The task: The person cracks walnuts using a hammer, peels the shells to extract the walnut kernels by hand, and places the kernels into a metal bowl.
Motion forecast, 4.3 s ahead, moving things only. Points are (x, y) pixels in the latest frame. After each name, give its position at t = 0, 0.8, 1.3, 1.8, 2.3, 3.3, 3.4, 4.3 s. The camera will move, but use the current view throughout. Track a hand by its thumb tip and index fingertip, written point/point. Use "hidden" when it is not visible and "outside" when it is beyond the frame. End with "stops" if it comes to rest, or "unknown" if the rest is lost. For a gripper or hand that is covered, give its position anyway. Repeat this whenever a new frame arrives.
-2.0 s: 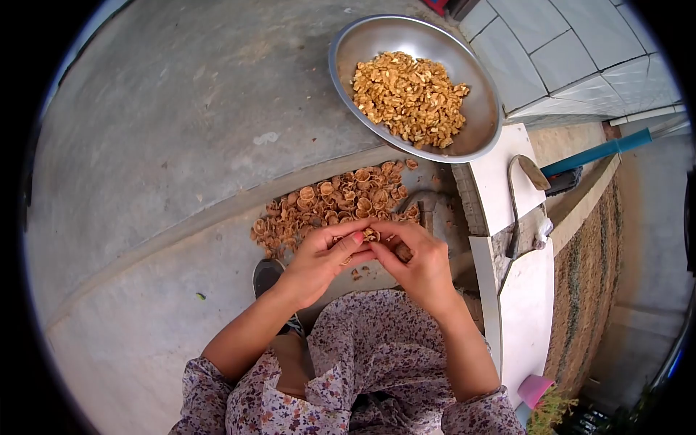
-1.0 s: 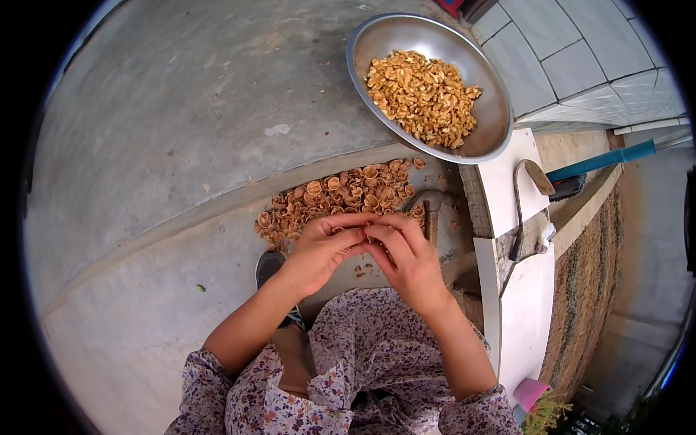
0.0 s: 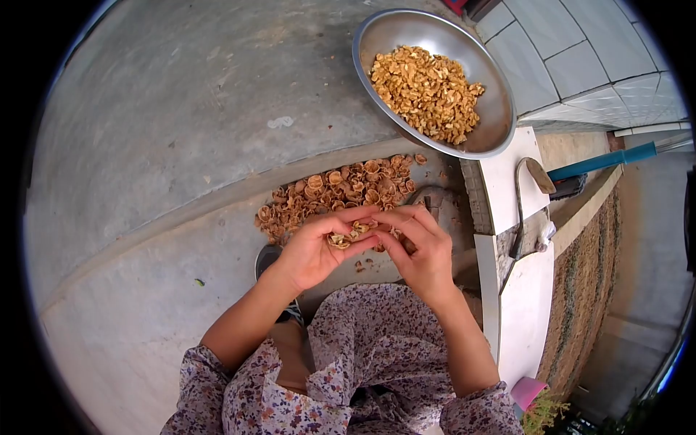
whole brown walnut: (408, 245) hidden hidden (396, 248) (423, 234) (372, 243) (373, 243) (376, 253)
left hand: (345, 225)/(374, 208) (346, 240)/(378, 215) (343, 239)/(377, 212) (342, 237)/(374, 208) (341, 235)/(374, 206) (329, 240)/(375, 203) (328, 240)/(374, 203) (336, 206)/(371, 194)
right hand: (379, 238)/(380, 212) (376, 241)/(378, 229) (376, 240)/(378, 230) (374, 238)/(376, 229) (390, 221)/(398, 207) (354, 235)/(359, 225) (354, 234)/(359, 225) (347, 252)/(354, 223)

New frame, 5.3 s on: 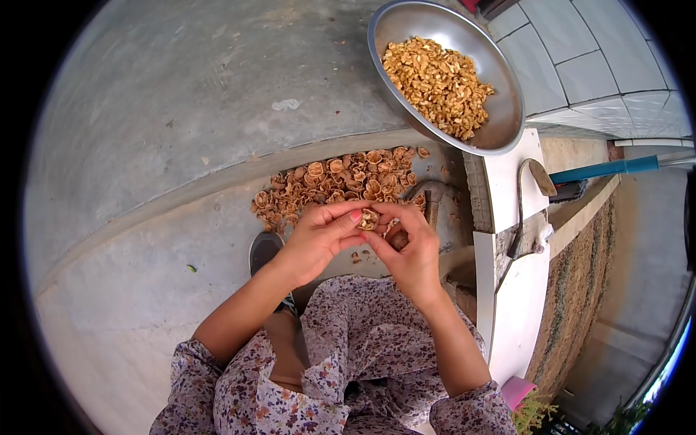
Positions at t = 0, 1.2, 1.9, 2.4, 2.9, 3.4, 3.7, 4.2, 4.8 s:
left hand: (357, 212)/(371, 203) (357, 213)/(369, 206) (369, 226)/(380, 213) (351, 206)/(367, 199) (358, 216)/(367, 213) (361, 219)/(370, 206) stops
right hand: (370, 234)/(380, 209) (368, 233)/(375, 208) (367, 237)/(376, 214) (367, 236)/(376, 211) (371, 235)/(372, 206) (375, 224)/(374, 213) (369, 226)/(374, 213) (369, 228)/(374, 213) (368, 232)/(370, 224)

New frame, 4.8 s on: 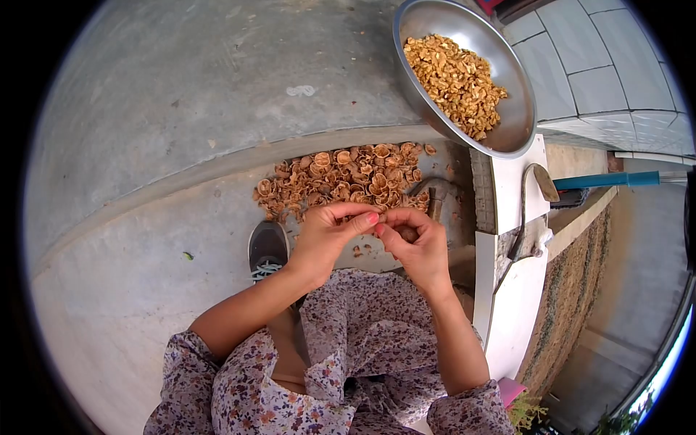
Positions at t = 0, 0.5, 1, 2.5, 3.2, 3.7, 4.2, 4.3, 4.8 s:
cracked walnut with exposed kernel: (381, 219) (386, 226) (362, 226) (371, 221) (367, 216) (371, 217) hidden hidden hidden
whole brown walnut: (407, 233) (409, 234) (429, 236) (404, 235) (462, 204) (419, 224) (408, 234) (389, 239) (368, 226)
left hand: (374, 214)/(378, 209) (379, 226)/(381, 220) (360, 211)/(379, 211) (347, 184)/(390, 199) (340, 175)/(387, 190) (341, 176)/(388, 194) (338, 182)/(333, 155) (325, 181)/(329, 161) (369, 243)/(368, 214)
right hand: (379, 226)/(381, 219) (389, 233)/(388, 223) (402, 233)/(399, 226) (372, 235)/(379, 214) (426, 189)/(435, 164) (383, 215)/(382, 199) (415, 222)/(408, 207) (386, 238)/(382, 222) (375, 244)/(389, 198)

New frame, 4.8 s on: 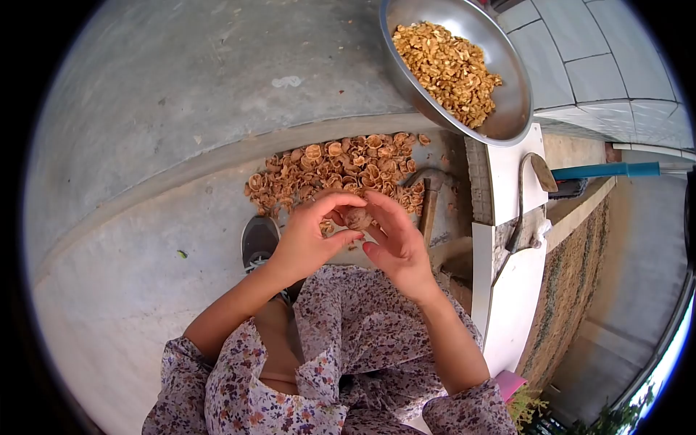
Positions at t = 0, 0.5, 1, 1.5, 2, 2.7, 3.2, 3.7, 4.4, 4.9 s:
whole brown walnut: (358, 219) (304, 206) (304, 227) hidden hidden hidden hidden hidden (293, 236) (293, 236)
cracked brown walnut: hidden hidden (364, 208) (350, 229) (352, 222) (349, 223) (338, 226) (319, 225) (287, 214) (291, 222)
left hand: (360, 236)/(359, 206) (308, 217)/(304, 198) (300, 238)/(306, 220) (347, 238)/(348, 214) (351, 231)/(352, 209) (338, 214)/(348, 210) (325, 206)/(338, 206) (317, 220)/(320, 219) (293, 214)/(299, 205) (297, 212)/(302, 207)
right hand: (366, 237)/(379, 189) (390, 206)/(390, 195) (367, 216)/(366, 198) (349, 243)/(357, 217) (354, 235)/(361, 212) (349, 234)/(357, 214) (346, 241)/(352, 216) (370, 205)/(363, 204) (342, 193)/(348, 202) (350, 195)/(352, 200)

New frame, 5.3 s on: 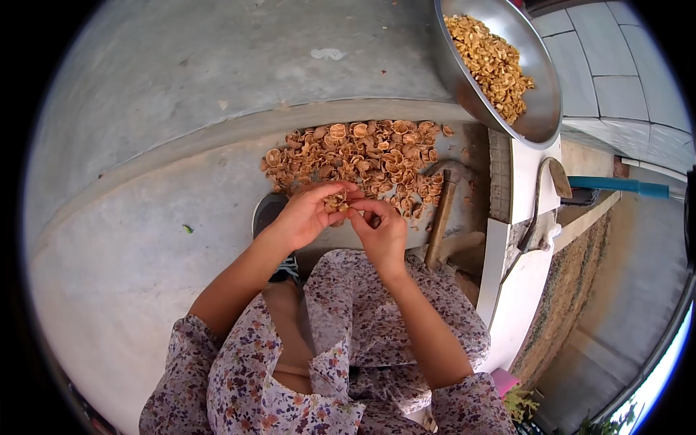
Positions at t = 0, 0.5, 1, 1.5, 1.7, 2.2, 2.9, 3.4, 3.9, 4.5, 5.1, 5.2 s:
cracked brown walnut: (336, 202) (369, 213) (381, 205) (385, 215) (384, 211) (378, 209) (369, 206) (375, 210) (370, 200) (382, 208) stops
walnut half in shell: (373, 221) (408, 230) (414, 229) (417, 226) (416, 226) (414, 226) (410, 226) hidden hidden hidden hidden hidden
left hand: (338, 185)/(352, 186) (368, 192)/(389, 195) (373, 194)/(385, 194) (377, 209)/(384, 206) (378, 205)/(384, 201) (376, 197)/(386, 208) (359, 183)/(376, 186) (375, 197)/(384, 205) (363, 181)/(380, 185) (379, 198)/(385, 189) (369, 207)/(378, 195) (367, 200)/(378, 191)
right hand: (354, 214)/(357, 209) (380, 224)/(387, 197) (388, 219)/(397, 193) (383, 232)/(382, 200) (384, 220)/(384, 194) (382, 214)/(386, 202) (384, 208)/(392, 198) (383, 202)/(388, 211) (402, 185)/(396, 184) (374, 217)/(385, 189) (378, 224)/(387, 195) (379, 225)/(388, 191)

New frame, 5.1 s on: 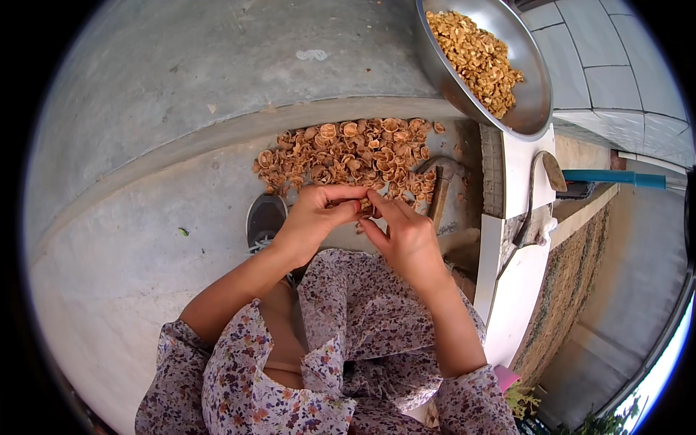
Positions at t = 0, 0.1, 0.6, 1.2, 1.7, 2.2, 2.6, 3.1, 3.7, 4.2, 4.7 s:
cracked brown walnut: (367, 207) (367, 206) (340, 203) (350, 213) (348, 213) (342, 207) (344, 205) (353, 207) hidden hidden hidden
walnut half in shell: hidden hidden (412, 216) (399, 221) (389, 225) (562, 132) (565, 131) (569, 130) (574, 129) (392, 217) (369, 211)
left hand: (358, 204)/(367, 192) (355, 197)/(366, 188) (341, 171)/(370, 177) (340, 166)/(381, 184) (339, 169)/(380, 186) (332, 156)/(382, 176) (334, 158)/(383, 176) (341, 159)/(388, 179) (329, 150)/(387, 175) (311, 141)/(325, 139) (339, 190)/(349, 187)
right hand: (366, 221)/(375, 192) (367, 221)/(375, 188) (383, 208)/(389, 175) (364, 221)/(364, 198) (367, 222)/(367, 203) (532, 101)/(544, 77) (353, 214)/(365, 203) (360, 209)/(362, 196) (546, 91)/(554, 83) (391, 215)/(386, 201) (371, 214)/(370, 196)

